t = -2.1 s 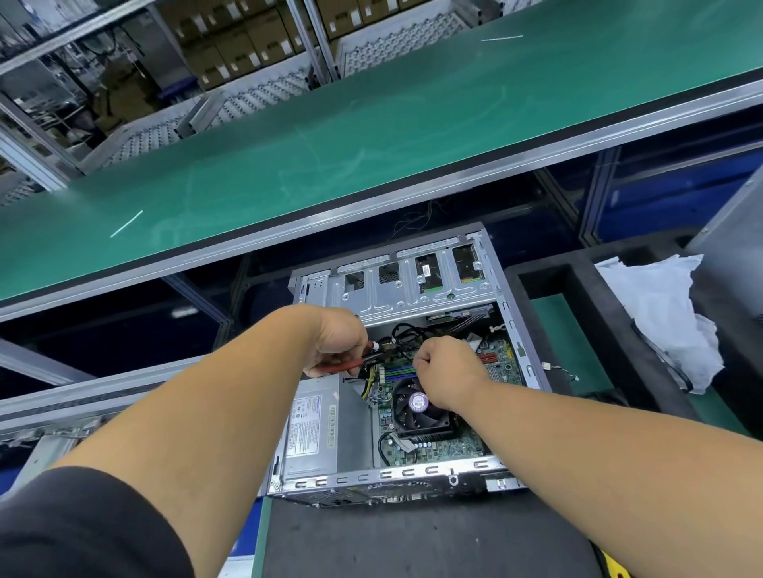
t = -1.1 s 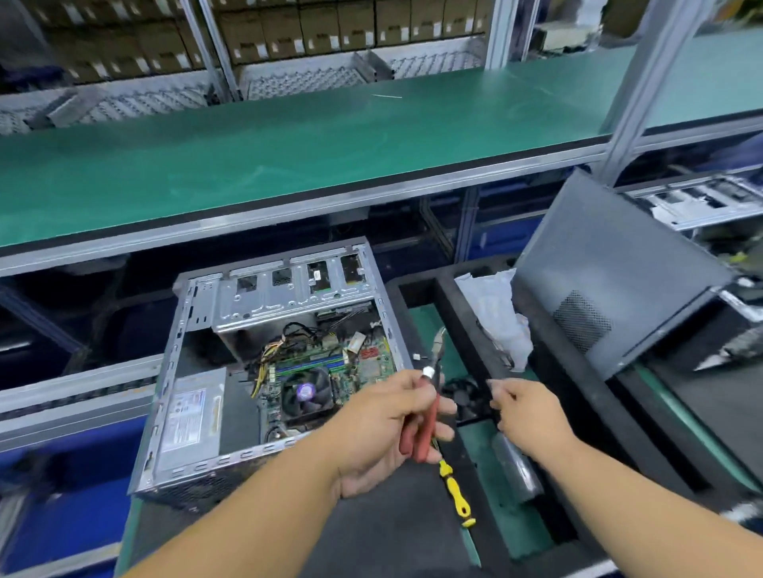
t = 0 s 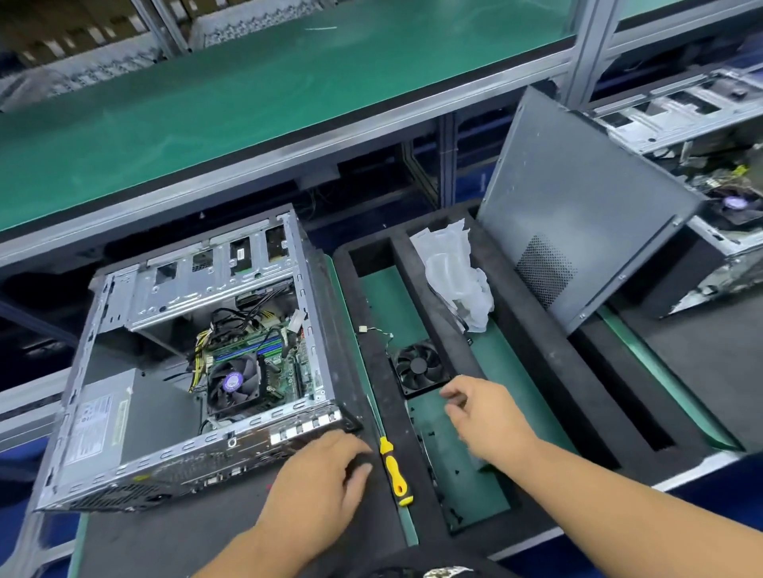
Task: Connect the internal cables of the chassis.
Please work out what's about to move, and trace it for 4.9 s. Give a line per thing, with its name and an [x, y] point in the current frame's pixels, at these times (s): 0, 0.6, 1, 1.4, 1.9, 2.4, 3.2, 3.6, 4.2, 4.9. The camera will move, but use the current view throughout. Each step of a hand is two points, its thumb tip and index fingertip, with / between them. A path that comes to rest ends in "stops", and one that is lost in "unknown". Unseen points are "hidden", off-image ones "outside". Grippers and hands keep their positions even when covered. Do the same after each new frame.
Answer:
short black data cable: hidden [436, 292] [204, 303] [140, 353] [229, 351] [245, 345] [244, 341] [240, 350] [216, 307] [240, 302]
left hand: [369, 469]/[373, 456] [370, 345]/[386, 340] [190, 250]/[253, 262] [168, 286]/[189, 279] [252, 306]/[274, 307] [275, 313]/[294, 315] [272, 306]/[291, 305] [272, 299]/[291, 301] [272, 349]/[267, 333] [285, 333]/[278, 340]
right hand: [452, 405]/[443, 398] [442, 315]/[443, 315] [265, 334]/[268, 327] [211, 386]/[219, 377] [260, 380]/[276, 383] [261, 379]/[278, 379] [259, 374]/[269, 373] [258, 371]/[267, 371] [236, 314]/[245, 327] [265, 315]/[258, 315]

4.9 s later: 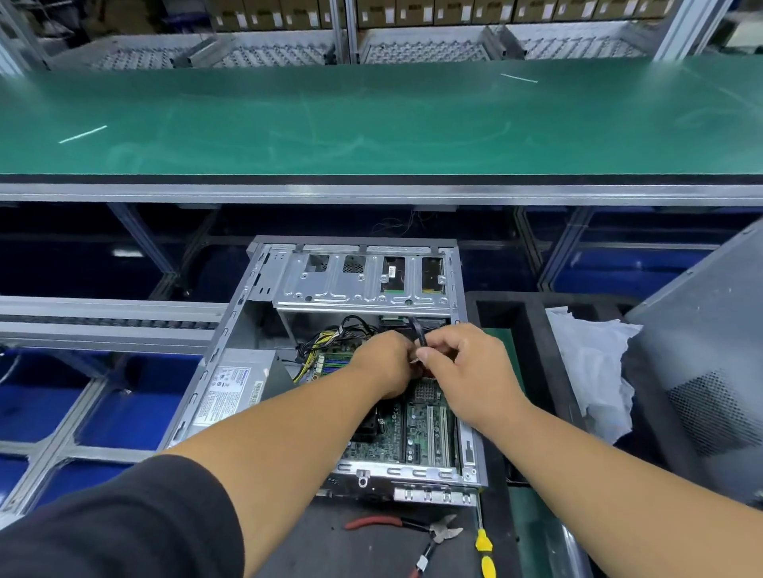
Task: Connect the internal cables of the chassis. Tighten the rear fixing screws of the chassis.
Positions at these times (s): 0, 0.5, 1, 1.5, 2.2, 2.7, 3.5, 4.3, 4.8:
yellow and black screwdriver: [484, 546] [484, 546] [484, 546] [484, 546] [484, 546] [484, 546] [484, 546] [498, 548] [565, 509]
black case fan: hidden hidden hidden hidden hidden [552, 376] [318, 417] [333, 424] [330, 425]
short black data cable: [418, 337] [416, 360] [414, 363] [419, 379] stops
left hand: [409, 367]/[405, 374] [402, 366]/[410, 364] [400, 371]/[417, 367] [376, 377]/[406, 372] [401, 403]/[416, 399] [403, 393]/[413, 367] [300, 432]/[288, 450] [319, 440]/[326, 417] [443, 431]/[462, 412]
right hand: [420, 352]/[421, 353] [476, 376]/[440, 361] [481, 369]/[445, 361] [519, 407]/[500, 395] [521, 461]/[503, 410] [533, 390]/[550, 348] [326, 439]/[327, 447] outside [614, 514]/[588, 505]

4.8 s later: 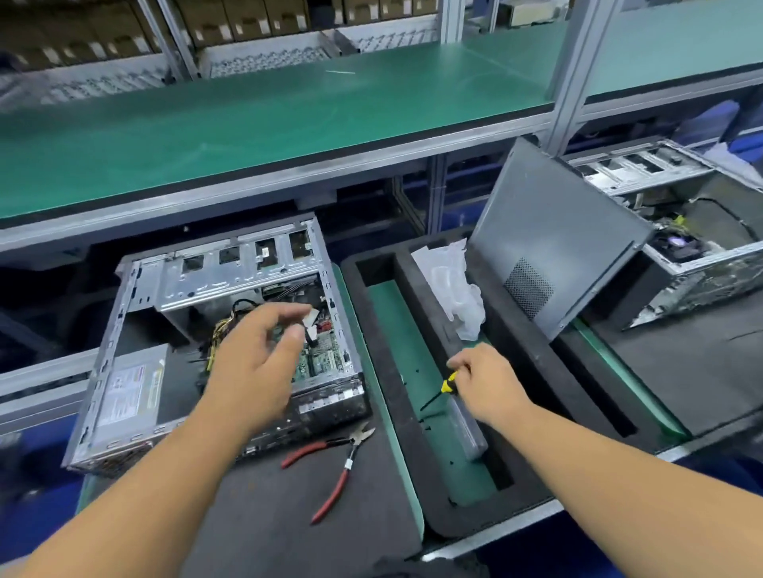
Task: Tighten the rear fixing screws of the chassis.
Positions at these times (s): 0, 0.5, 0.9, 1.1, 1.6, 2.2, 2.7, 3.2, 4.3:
yellow and black screwdriver: [448, 386] [444, 394] [443, 399] [453, 382] [465, 353] [448, 395] [456, 377] [455, 362] [454, 372]
left hand: [299, 329]/[313, 314] [402, 366]/[417, 350] [392, 418]/[408, 401] [395, 410]/[404, 405] [402, 410]/[418, 405] [393, 439]/[401, 429] [404, 417]/[413, 421] [398, 424]/[413, 413] [407, 417]/[422, 416]
right hand: [469, 369]/[455, 372] [456, 377]/[441, 375] [456, 381]/[443, 383] [473, 363]/[462, 362] [494, 334]/[480, 327] [460, 378]/[448, 382] [474, 360]/[464, 361] [479, 342]/[470, 339] [478, 348]/[467, 341]

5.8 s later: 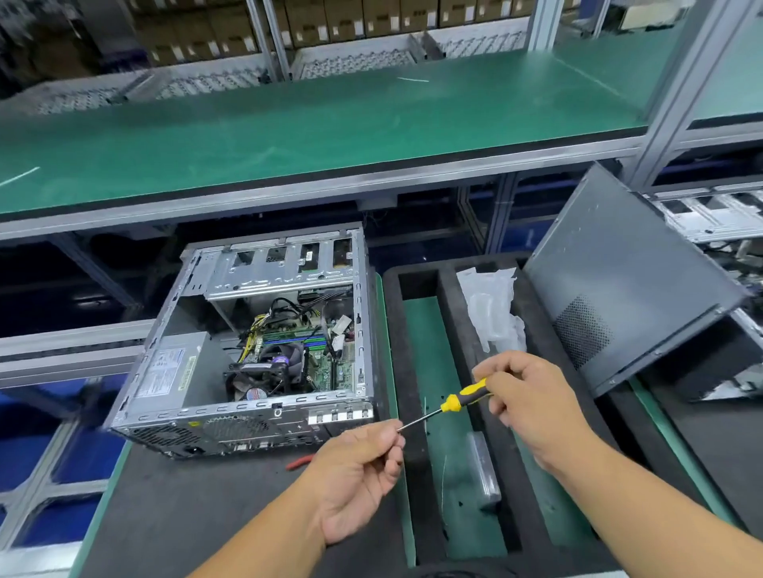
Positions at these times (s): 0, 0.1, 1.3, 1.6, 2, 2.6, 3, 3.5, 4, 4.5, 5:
yellow and black screwdriver: [455, 402] [436, 406] [259, 497] [258, 511] [239, 515] [297, 498] [289, 494] [279, 493] [274, 494] [255, 495] [252, 490]
black case fan: [253, 385] [253, 385] [253, 385] [253, 385] [253, 385] [256, 381] [260, 400] [240, 410] [236, 417] [233, 416] hidden
left hand: [400, 438]/[406, 431] [372, 436]/[380, 432] [189, 431]/[206, 438] [207, 445]/[213, 448] [218, 444]/[243, 450] [278, 364]/[250, 366] [266, 382]/[277, 385] [282, 372]/[247, 396] [278, 373]/[244, 405] [276, 374]/[240, 404] [249, 426]/[257, 405]
right hand: [493, 382]/[473, 373] [478, 392]/[458, 380] [301, 526]/[263, 505] [293, 543]/[248, 522] [235, 538]/[230, 508] [291, 523]/[288, 500] [285, 518]/[277, 496] [277, 514]/[271, 491] [273, 509]/[269, 489] [251, 512]/[237, 503] [254, 487]/[241, 516]

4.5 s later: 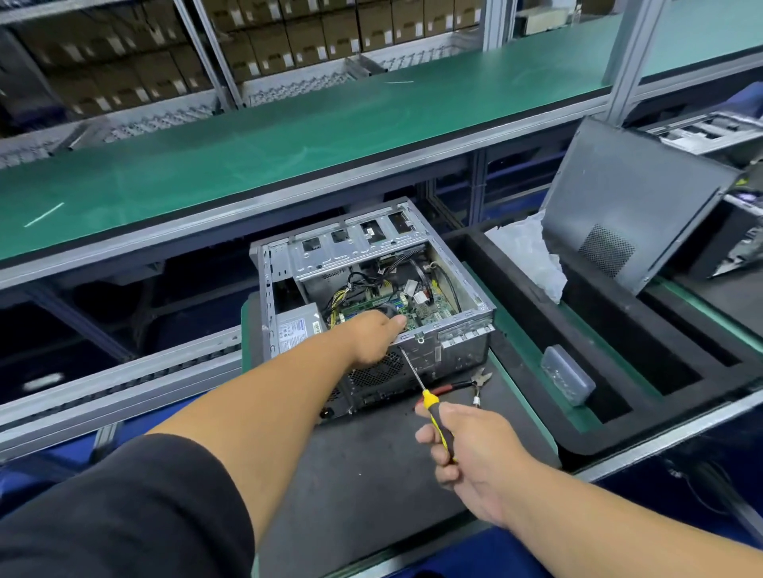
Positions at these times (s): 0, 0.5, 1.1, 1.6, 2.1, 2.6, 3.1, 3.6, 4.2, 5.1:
yellow and black screwdriver: [432, 403] [431, 396] [455, 380] [449, 380] [445, 383] [447, 385] [444, 384] [441, 371] [445, 387] [441, 367]
left hand: [401, 315]/[379, 345] [395, 360]/[385, 350] [417, 350]/[401, 332] [413, 353]/[401, 334] [415, 348]/[403, 324] [415, 347]/[406, 318] [417, 346]/[405, 318] [417, 344]/[401, 331] [421, 345]/[397, 336] [419, 344]/[397, 335]
right hand: [435, 415]/[417, 415] [433, 392]/[428, 420] [447, 381]/[468, 395] [445, 375]/[458, 395] [449, 375]/[449, 404] [439, 380]/[451, 404] [434, 380]/[449, 401] [451, 373]/[453, 390] [437, 372]/[426, 384] [456, 366]/[446, 386]

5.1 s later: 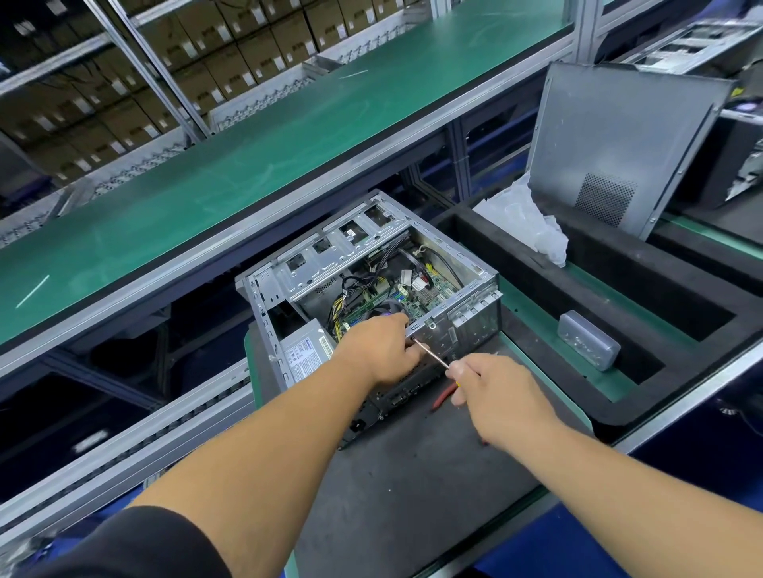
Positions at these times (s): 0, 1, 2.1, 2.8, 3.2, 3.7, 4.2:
yellow and black screwdriver: [446, 366] [457, 378] [459, 382] [446, 399] [437, 438] [444, 455] [443, 466]
left hand: [421, 344]/[397, 340] [422, 344]/[398, 340] [417, 346]/[397, 343] [375, 396]/[380, 382] [364, 389]/[370, 400] [378, 400]/[380, 394] [386, 422]/[387, 408]
right hand: [461, 362]/[456, 385] [459, 387]/[463, 376] [476, 375]/[466, 383] [457, 403]/[453, 413] [449, 438]/[446, 449] [450, 450]/[451, 463] [449, 464]/[450, 477]

